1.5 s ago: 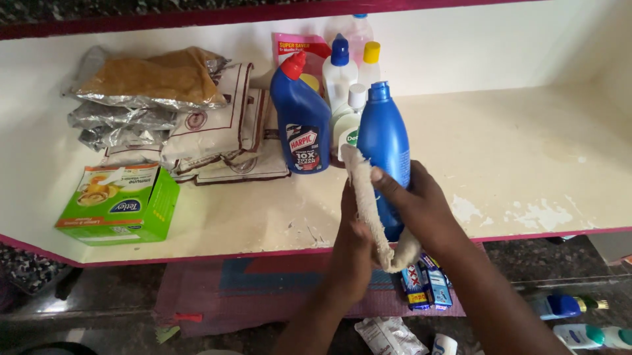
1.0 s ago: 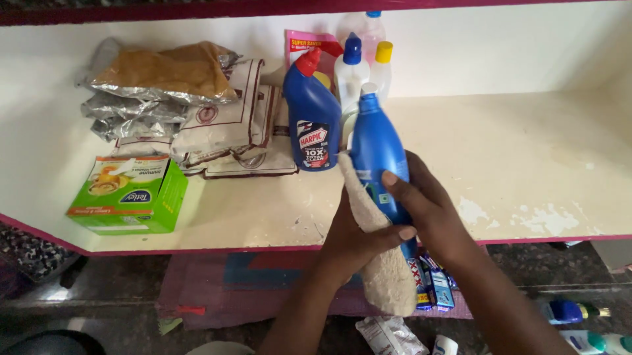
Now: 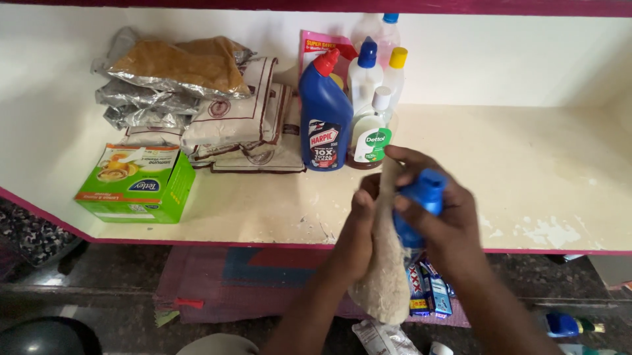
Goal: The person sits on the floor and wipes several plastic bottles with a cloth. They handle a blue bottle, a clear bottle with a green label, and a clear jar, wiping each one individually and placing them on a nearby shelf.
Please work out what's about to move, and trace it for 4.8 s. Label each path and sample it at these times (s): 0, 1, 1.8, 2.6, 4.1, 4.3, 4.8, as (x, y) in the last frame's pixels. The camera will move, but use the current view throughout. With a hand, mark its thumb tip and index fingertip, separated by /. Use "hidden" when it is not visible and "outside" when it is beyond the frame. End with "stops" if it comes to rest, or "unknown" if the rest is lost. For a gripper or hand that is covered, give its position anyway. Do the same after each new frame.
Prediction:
blue Parachute coconut oil bottle: (419, 212) (466, 213) (425, 234) (445, 204) (408, 217) (401, 224) (417, 224)
beige wiping cloth: (383, 256) (404, 276) (348, 248) (411, 234) (390, 238) (391, 264) (399, 283)
left hand: (377, 195)/(394, 180) (371, 195)/(418, 210) (322, 196)/(372, 187) (437, 280)/(413, 175) (418, 249)/(402, 199) (416, 278)/(414, 209) (426, 284)/(422, 225)
right hand: (400, 205)/(403, 185) (495, 176)/(496, 166) (466, 186)/(465, 168) (463, 167)/(450, 170) (400, 211)/(395, 198) (395, 219)/(389, 214) (419, 194)/(402, 203)

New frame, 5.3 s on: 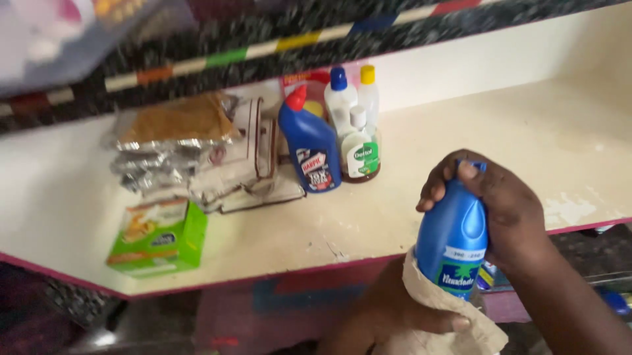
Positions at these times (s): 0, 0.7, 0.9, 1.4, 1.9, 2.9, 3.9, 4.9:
blue Parachute coconut oil bottle: (453, 237) (409, 227) (420, 231) (449, 226) (455, 237) (402, 225) (374, 214) (352, 186)
beige wiping cloth: (442, 311) (377, 245) (386, 256) (402, 272) (415, 283) (385, 265) (359, 288) (356, 275)
left hand: (461, 327)/(462, 271) (422, 255)/(384, 222) (440, 270)/(398, 218) (436, 287)/(404, 233) (440, 310)/(411, 252) (430, 280)/(389, 208) (381, 269)/(350, 243) (372, 270)/(346, 247)
right hand: (465, 163)/(448, 179) (408, 203)/(407, 205) (424, 193)/(419, 198) (473, 170)/(453, 187) (476, 158)/(459, 175) (370, 209)/(388, 224) (367, 183)/(381, 179) (353, 184)/(369, 155)

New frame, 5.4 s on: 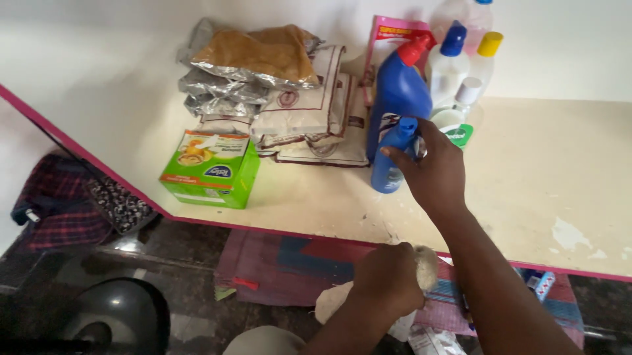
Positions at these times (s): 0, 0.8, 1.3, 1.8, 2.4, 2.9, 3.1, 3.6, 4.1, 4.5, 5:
beige wiping cloth: (413, 281) (412, 278) (415, 278) (434, 252) (456, 253) (530, 283) (553, 292) (585, 297) (563, 285) (506, 314) (459, 266)
clear jar with white lid and blue label: hidden hidden hidden hidden hidden outside outside outside outside outside (522, 278)
left hand: (418, 300)/(406, 268) (422, 302)/(403, 263) (426, 306)/(408, 262) (438, 266)/(431, 231) (463, 273)/(456, 233) (543, 294)/(541, 248) (566, 306)/(565, 257) (598, 316)/(597, 269) (575, 303)/(571, 254) (542, 272)/(518, 230) (519, 338)/(471, 182)
right hand: (384, 151)/(409, 122) (384, 186)/(408, 166) (391, 195)/(406, 178) (485, 255)/(494, 237) outside outside outside outside outside outside (502, 262)/(531, 192)

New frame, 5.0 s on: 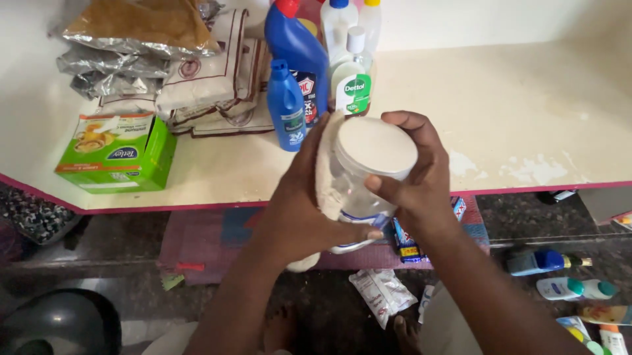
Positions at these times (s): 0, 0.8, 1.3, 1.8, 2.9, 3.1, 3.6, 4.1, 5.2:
blue Parachute coconut oil bottle: (287, 107) (291, 112) (263, 111) (192, 120) (165, 114) stops
beige wiping cloth: (328, 187) (138, 250) (132, 260) (122, 265) (274, 214) (294, 213) (339, 213) (327, 203) (279, 224)
clear jar with white lid and blue label: (365, 182) (132, 185) (114, 191) (104, 195) (310, 192) (334, 200) (373, 154) (345, 127) (303, 183)
left hand: (379, 236)/(330, 112) (156, 181)/(71, 165) (131, 184)/(63, 169) (114, 185)/(57, 174) (255, 148)/(266, 119) (274, 143)/(316, 129) (305, 148)/(334, 132) (273, 170)/(314, 152) (257, 154)/(261, 123)
right hand: (365, 178)/(385, 116) (280, 142)/(312, 122) (266, 144)/(288, 121) (210, 151)/(212, 122) (334, 214)/(352, 178) (376, 196)/(345, 202) (366, 192)/(382, 159) (332, 166)/(348, 134) (310, 219)/(317, 159)

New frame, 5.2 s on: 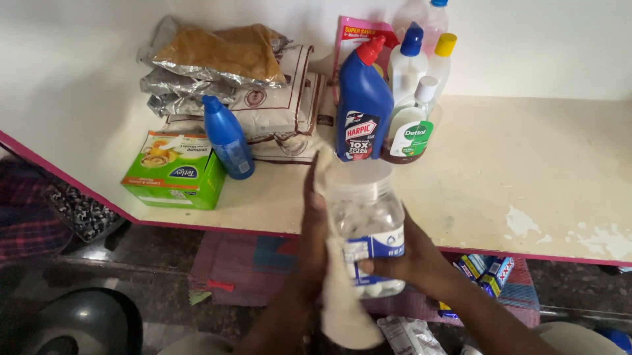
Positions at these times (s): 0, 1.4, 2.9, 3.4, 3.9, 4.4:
beige wiping cloth: (339, 271) (307, 259) (368, 284) (340, 261) (350, 272) (311, 251)
clear jar with white lid and blue label: (367, 232) (347, 233) (405, 184) (391, 200) (384, 204) (347, 240)
left hand: (329, 199)/(326, 162) (284, 190)/(291, 156) (341, 223)/(378, 211) (324, 196)/(330, 167) (346, 209)/(325, 169) (298, 179)/(297, 147)
right hand: (366, 267)/(373, 201) (353, 258)/(368, 195) (381, 211)/(414, 178) (384, 229)/(407, 198) (414, 197)/(397, 178) (345, 258)/(371, 199)

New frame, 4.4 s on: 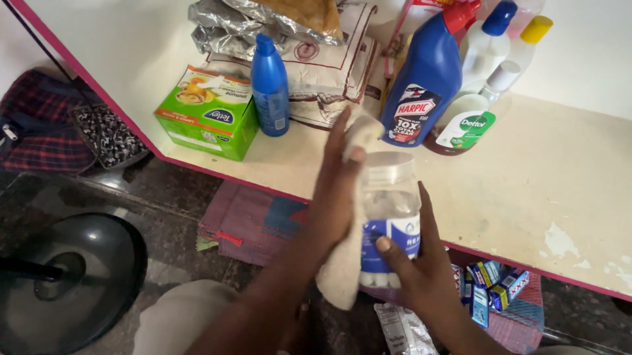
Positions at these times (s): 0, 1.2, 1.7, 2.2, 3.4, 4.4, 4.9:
beige wiping cloth: (348, 227) (340, 248) (309, 219) (380, 240) (376, 245) (332, 221) (363, 272)
clear jar with white lid and blue label: (387, 223) (374, 241) (381, 238) (411, 210) (413, 211) (374, 253) (416, 202)
left hand: (352, 147)/(354, 112) (391, 204)/(385, 188) (349, 136)/(381, 152) (408, 195)/(399, 149) (373, 172)/(373, 157) (343, 146)/(347, 168) (392, 195)/(380, 174)
right hand: (379, 241)/(415, 186) (364, 267)/(391, 208) (386, 270)/(402, 204) (414, 251)/(438, 192) (405, 260)/(432, 205) (395, 295)/(401, 246) (424, 227)/(465, 185)

